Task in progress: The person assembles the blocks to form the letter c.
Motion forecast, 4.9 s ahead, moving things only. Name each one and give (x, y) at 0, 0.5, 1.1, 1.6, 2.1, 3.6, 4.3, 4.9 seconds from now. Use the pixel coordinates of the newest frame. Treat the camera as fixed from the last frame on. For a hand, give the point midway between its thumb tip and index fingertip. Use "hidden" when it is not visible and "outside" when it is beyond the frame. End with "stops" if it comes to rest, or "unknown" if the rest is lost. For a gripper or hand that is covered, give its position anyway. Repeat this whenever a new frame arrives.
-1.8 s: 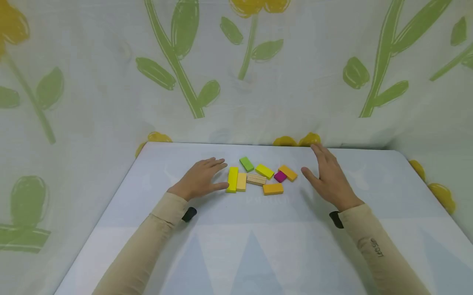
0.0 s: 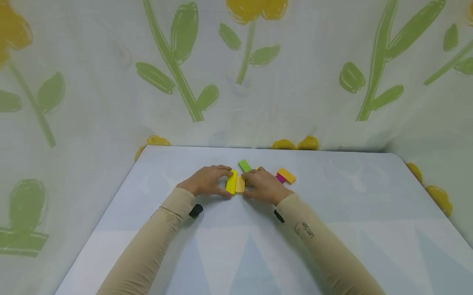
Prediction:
long yellow block: (231, 183) (226, 187) (214, 193) (206, 194) stops
natural wood striped block: hidden hidden hidden hidden (252, 182) (230, 170) (224, 175) (221, 177)
left hand: (230, 186) (225, 191) (213, 197) (204, 198) stops
right hand: (240, 187) (238, 186) (236, 187) (241, 186) (251, 184) (227, 168) (221, 177) (218, 178)

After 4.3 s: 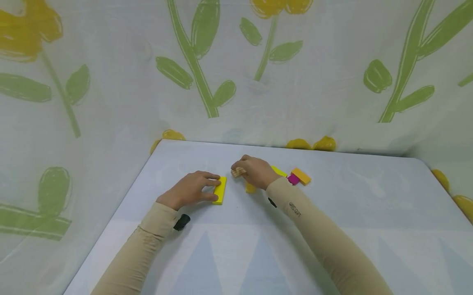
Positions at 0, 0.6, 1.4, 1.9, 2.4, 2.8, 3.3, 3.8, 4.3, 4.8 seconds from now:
left hand: (217, 192) (217, 193) (217, 192) (218, 192) (219, 192) (219, 192) (219, 192) (219, 191) (219, 185) (224, 181)
right hand: (235, 174) (231, 175) (234, 174) (230, 172) (229, 171) (229, 170) (229, 170) (235, 167) (265, 164) (286, 167)

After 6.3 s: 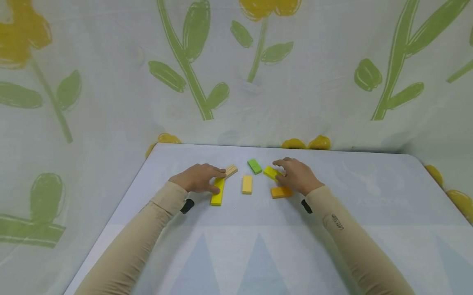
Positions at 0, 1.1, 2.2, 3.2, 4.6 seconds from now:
light orange block: hidden (297, 175) (297, 173) (291, 158) (249, 181)
right hand: (274, 172) (291, 179) (297, 176) (291, 161) (248, 184)

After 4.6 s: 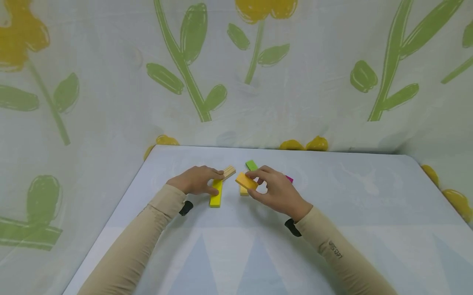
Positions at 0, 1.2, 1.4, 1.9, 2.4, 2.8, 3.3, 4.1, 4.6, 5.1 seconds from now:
light orange block: (246, 182) (231, 207) (231, 212) (232, 215) (225, 218) stops
right hand: (246, 185) (229, 211) (229, 217) (232, 221) (226, 224) (224, 222) (224, 222) (233, 203) (239, 196) (244, 189)

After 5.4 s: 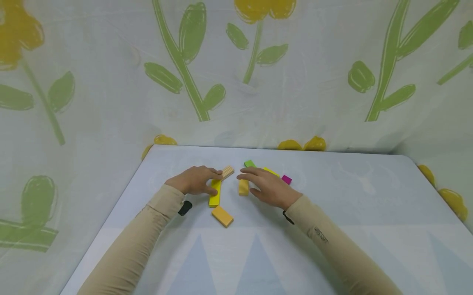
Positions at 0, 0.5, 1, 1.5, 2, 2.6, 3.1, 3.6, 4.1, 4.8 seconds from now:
pale yellow-orange block: (243, 187) (243, 188) (244, 190) (245, 195) (248, 199) (248, 200) (247, 194) (246, 192) (248, 202) (251, 220)
right hand: (243, 186) (239, 187) (241, 191) (244, 197) (245, 202) (245, 203) (243, 198) (244, 196) (245, 207) (248, 225)

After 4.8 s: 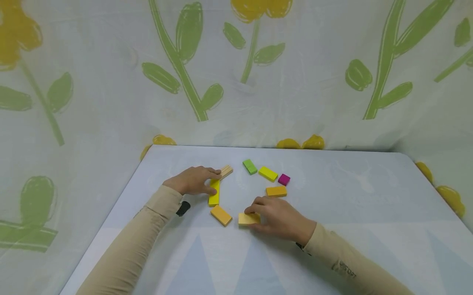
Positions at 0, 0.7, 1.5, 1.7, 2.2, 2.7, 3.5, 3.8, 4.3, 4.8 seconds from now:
right hand: (246, 224) (247, 226) (241, 225) (241, 225) (241, 225) (243, 210) (252, 167) (254, 154) (251, 146) (247, 152)

